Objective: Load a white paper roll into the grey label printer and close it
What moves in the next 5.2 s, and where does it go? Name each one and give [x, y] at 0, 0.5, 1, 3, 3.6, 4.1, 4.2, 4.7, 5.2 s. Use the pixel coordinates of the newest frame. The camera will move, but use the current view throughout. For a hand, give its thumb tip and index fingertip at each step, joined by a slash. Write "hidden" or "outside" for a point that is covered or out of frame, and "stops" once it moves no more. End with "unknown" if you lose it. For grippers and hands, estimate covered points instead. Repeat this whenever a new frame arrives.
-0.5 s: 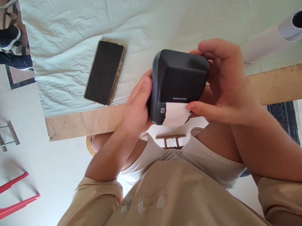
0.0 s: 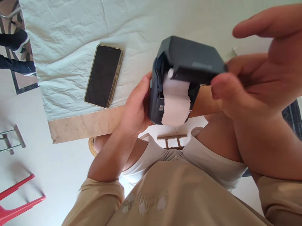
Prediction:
grey label printer: [177, 82] [181, 87] [173, 79] [174, 83] [174, 81] [177, 86] [177, 87] [177, 89] [176, 90]
white paper roll with narrow core: [176, 91] [184, 95] [258, 41] hidden [212, 61] stops
white paper roll with wide black core: [245, 40] [245, 40] [245, 40] [200, 77] [172, 91] [178, 113] [179, 115] [173, 120] [168, 122]
left hand: [151, 71]/[165, 79] [167, 88]/[176, 81] [152, 71]/[162, 74] [162, 78]/[158, 68] [163, 108]/[159, 69] [170, 119]/[159, 67] [173, 114]/[163, 71] [169, 103]/[167, 81] [175, 104]/[169, 78]
right hand: [206, 81]/[216, 31] [186, 95]/[184, 79] [252, 32]/[207, 51] [179, 86]/[191, 84] unknown

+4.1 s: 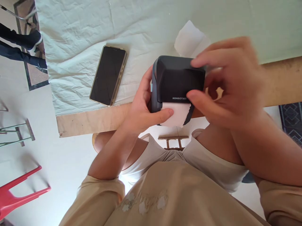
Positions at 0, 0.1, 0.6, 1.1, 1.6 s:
white paper roll with wide black core: [176, 113] [176, 114] [170, 119] [166, 120] [167, 120]
left hand: [169, 118]/[161, 68] [172, 114]/[164, 72] [168, 102]/[168, 81] [174, 104]/[170, 78] [176, 103]/[171, 79]
right hand: [183, 98]/[182, 66] [178, 105]/[179, 63] [178, 114]/[179, 61] [181, 115]/[178, 60] [177, 115]/[177, 61]

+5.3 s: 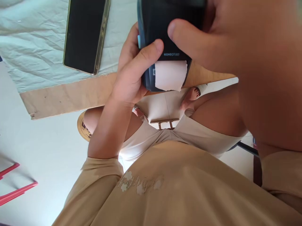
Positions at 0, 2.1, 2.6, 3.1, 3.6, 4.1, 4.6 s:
grey label printer: [168, 41] [173, 41] [167, 35] [168, 34] [173, 34] [169, 35] [170, 36]
white paper roll with narrow core: outside outside outside outside [205, 13] [222, 16] outside
white paper roll with wide black core: [170, 74] [185, 39] outside outside outside stops
left hand: [164, 27]/[161, 22] [182, 44]/[168, 32] [160, 36]/[159, 35] [150, 26]/[162, 39] outside/[174, 13] [150, 30]/[160, 33] [149, 32]/[160, 34]
right hand: [164, 23]/[184, 23] [183, 46]/[168, 21] unknown

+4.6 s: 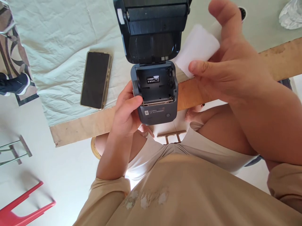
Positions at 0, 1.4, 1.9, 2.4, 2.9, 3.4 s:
grey label printer: [155, 85] [153, 90] [152, 91] [152, 85] [161, 84] [157, 87]
white paper roll with narrow core: [197, 51] hidden [157, 74] [155, 92] [164, 95] [163, 114]
left hand: [138, 87]/[148, 83] [136, 89]/[145, 86] [138, 85]/[146, 83] [150, 92]/[147, 85] [161, 114]/[139, 66] [155, 114]/[139, 68]

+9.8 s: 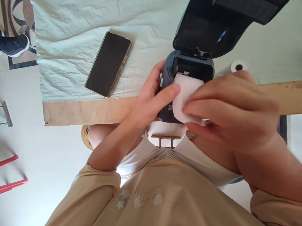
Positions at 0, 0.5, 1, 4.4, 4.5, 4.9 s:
grey label printer: [186, 78] [191, 77] [192, 86] [186, 77] stops
white paper roll with wide black core: [189, 91] [190, 92] [182, 117] [292, 52] stops
left hand: [181, 74]/[174, 66] [181, 102]/[176, 59] [185, 94]/[184, 74] [165, 61]/[177, 69] [167, 61]/[179, 68] [168, 60]/[179, 69]
right hand: [186, 116]/[189, 116] [234, 55]/[211, 67] [191, 102]/[192, 62] unknown

